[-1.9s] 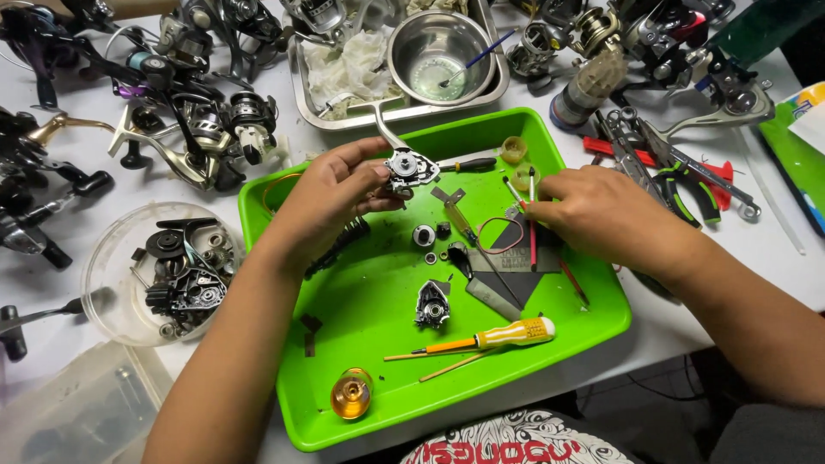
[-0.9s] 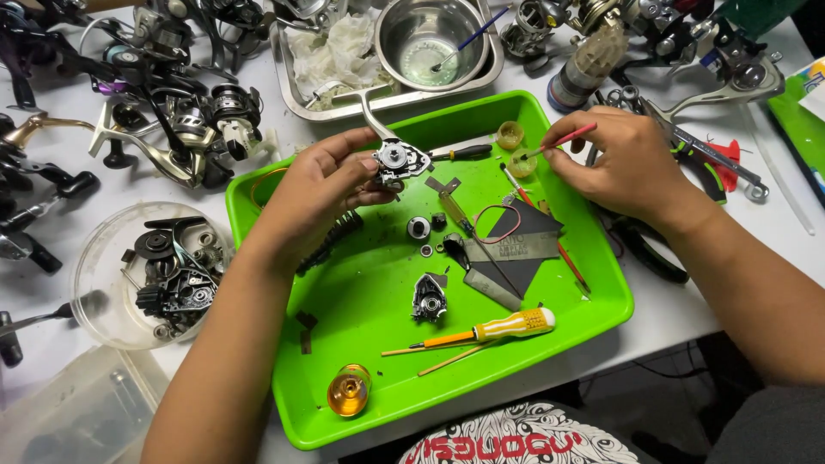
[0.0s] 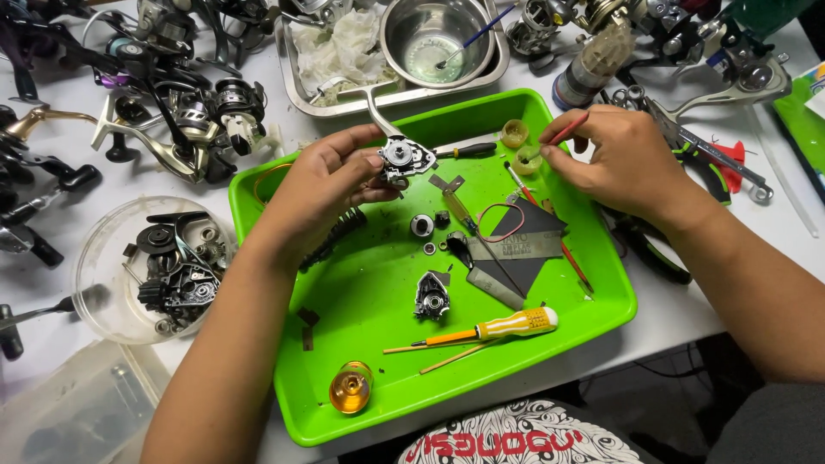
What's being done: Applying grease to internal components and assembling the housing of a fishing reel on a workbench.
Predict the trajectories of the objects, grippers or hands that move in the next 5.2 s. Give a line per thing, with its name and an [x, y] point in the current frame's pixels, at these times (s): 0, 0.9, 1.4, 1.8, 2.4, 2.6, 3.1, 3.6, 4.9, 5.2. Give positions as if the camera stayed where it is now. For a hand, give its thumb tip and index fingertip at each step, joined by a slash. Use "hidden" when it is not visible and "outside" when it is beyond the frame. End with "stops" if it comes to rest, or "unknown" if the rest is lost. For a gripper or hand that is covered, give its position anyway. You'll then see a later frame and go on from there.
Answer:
silver fishing reel body: [402, 155] [405, 157] [410, 158] [412, 154] [412, 155] [410, 155] [418, 170] [421, 177] [403, 153] [405, 153]
pink-handled brush: [559, 135] [579, 113] [517, 94] [491, 145] [495, 137] [499, 139] [487, 105] [482, 110] [495, 111] [487, 114]
left hand: [379, 161]/[386, 132] [383, 161]/[391, 134] [387, 164]/[396, 137] [387, 162]/[400, 136] [388, 162]/[398, 133] [390, 161]/[392, 131] [399, 177]/[404, 136] [405, 184]/[413, 139] [402, 171]/[391, 119] [403, 170]/[392, 120]
right hand: [547, 150]/[545, 142] [557, 128]/[558, 121] [471, 116]/[477, 106] [458, 150]/[460, 150] [463, 137]/[462, 142] [462, 136]/[464, 140] [462, 125]/[475, 109] [463, 132]/[474, 111] [462, 120]/[476, 108] [452, 126]/[466, 115]

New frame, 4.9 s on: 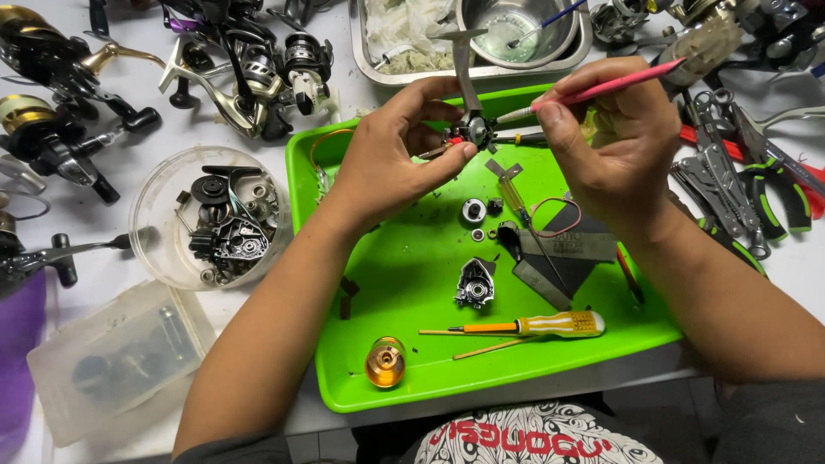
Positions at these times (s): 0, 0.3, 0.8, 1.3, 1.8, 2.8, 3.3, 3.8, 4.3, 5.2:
pink-handled brush: [590, 93] [579, 96] [573, 109] [582, 116] [606, 77] [595, 82] [599, 76] stops
left hand: [471, 148]/[466, 91] [472, 147]/[468, 92] [472, 147]/[464, 94] [468, 144]/[462, 92] [461, 143]/[463, 92] [461, 136]/[460, 93] [461, 136]/[460, 92] [461, 138]/[462, 93] [457, 140]/[464, 92] [452, 132]/[455, 85]
right hand: [545, 100]/[565, 88] [534, 106]/[552, 95] [528, 116]/[543, 108] [541, 115]/[553, 111] [562, 91]/[585, 78] [551, 97]/[571, 83] [556, 89]/[574, 77] [552, 90]/[573, 77] stops

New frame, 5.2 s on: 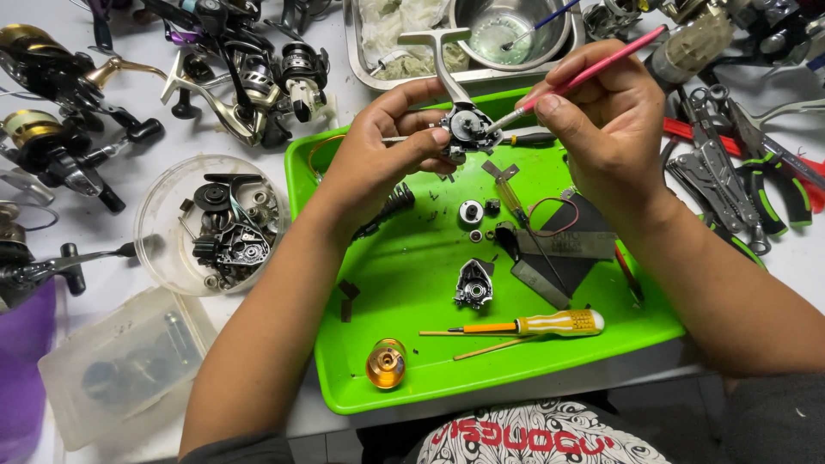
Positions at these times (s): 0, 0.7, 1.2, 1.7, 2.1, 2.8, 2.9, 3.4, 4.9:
silver fishing reel body: [469, 128] [456, 119] [456, 121] [457, 119] [452, 108] [445, 98] [445, 97] [460, 119] [451, 108]
pink-handled brush: [579, 79] [701, 120] [641, 194] [586, 204] stops
reel housing side cover: [473, 285] [473, 285] [473, 285] [473, 285] [473, 285] [472, 287] [472, 285] [515, 116] [463, 108]
left hand: [446, 136]/[449, 90] [436, 129]/[434, 84] [436, 131]/[432, 84] [436, 130]/[434, 82] [431, 117]/[428, 72] [423, 108]/[416, 66] [424, 109]/[418, 65] [439, 126]/[437, 83] [436, 123]/[437, 81]
right hand: [541, 99]/[558, 81] [599, 132]/[599, 122] [621, 196]/[595, 182] [602, 205]/[581, 191] [493, 220]/[478, 211] [500, 296]/[461, 280] [499, 299]/[462, 278] [521, 165]/[493, 91] [467, 127]/[467, 90]

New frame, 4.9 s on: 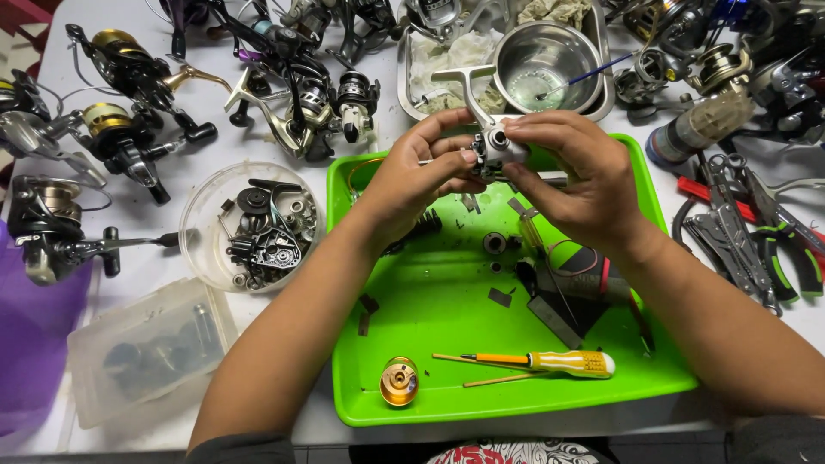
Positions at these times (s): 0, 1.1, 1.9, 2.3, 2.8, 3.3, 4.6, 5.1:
silver fishing reel body: [490, 146] [487, 156] [496, 161] [502, 167] [507, 163] [497, 156] [455, 268] [449, 277]
reel housing side cover: [505, 148] [498, 159] [502, 168] [507, 176] [512, 172] [505, 165] [463, 275] [457, 283]
left hand: [475, 158]/[479, 120] [495, 179]/[484, 125] [499, 183]/[499, 126] [498, 188]/[497, 139] [502, 188]/[499, 127] [504, 184]/[494, 136] [455, 286]/[435, 221] [461, 300]/[433, 223]
right hand: [506, 165]/[511, 132] [497, 179]/[500, 156] [507, 180]/[506, 129] [507, 188]/[516, 127] [512, 186]/[542, 132] [515, 177]/[547, 103] unknown

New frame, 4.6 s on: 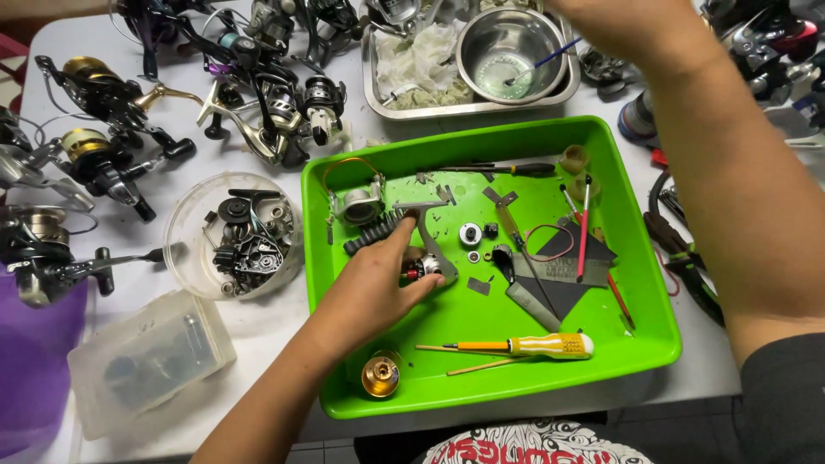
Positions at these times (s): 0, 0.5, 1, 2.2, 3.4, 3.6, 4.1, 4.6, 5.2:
crumpled white tissue: hidden [426, 68] [418, 52] [421, 106] [461, 82] [458, 76] [450, 88] [466, 101] [484, 116]
left hand: [435, 283]/[412, 220] [442, 296]/[412, 222] [319, 59]/[372, 48] [345, 45]/[409, 2] [458, 94]/[440, 91] [444, 86]/[441, 81] [322, 62]/[384, 5] [333, 88]/[359, 4] [374, 105]/[368, 10]

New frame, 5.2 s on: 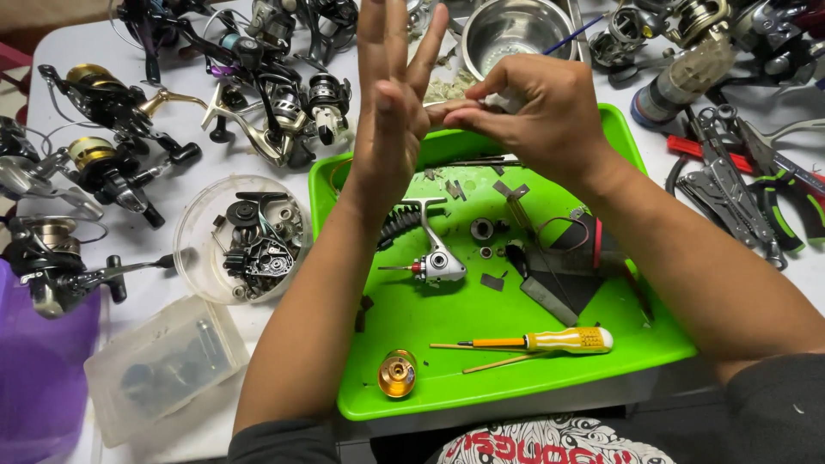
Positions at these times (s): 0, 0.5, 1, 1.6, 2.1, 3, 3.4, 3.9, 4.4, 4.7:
crumpled white tissue: [495, 102] [493, 70] [490, 38] [477, 69] [475, 41] [500, 25] [483, 61] [470, 43] [502, 21] [467, 90]
left hand: [384, 91]/outside [337, 63]/outside [352, 76]/outside [403, 73]/outside [440, 87]/[399, 3] [367, 72]/outside [407, 77]/outside [466, 86]/[484, 35] [468, 101]/[487, 16] [460, 87]/[479, 0]
right hand: [444, 120]/[469, 95] [464, 92]/[433, 77] [501, 48]/[487, 20] [460, 89]/[483, 66] [483, 62]/[465, 50] [488, 42]/[486, 22] [481, 62]/[459, 53] [490, 46]/[479, 23] [498, 39]/[484, 23] [460, 87]/[443, 68]

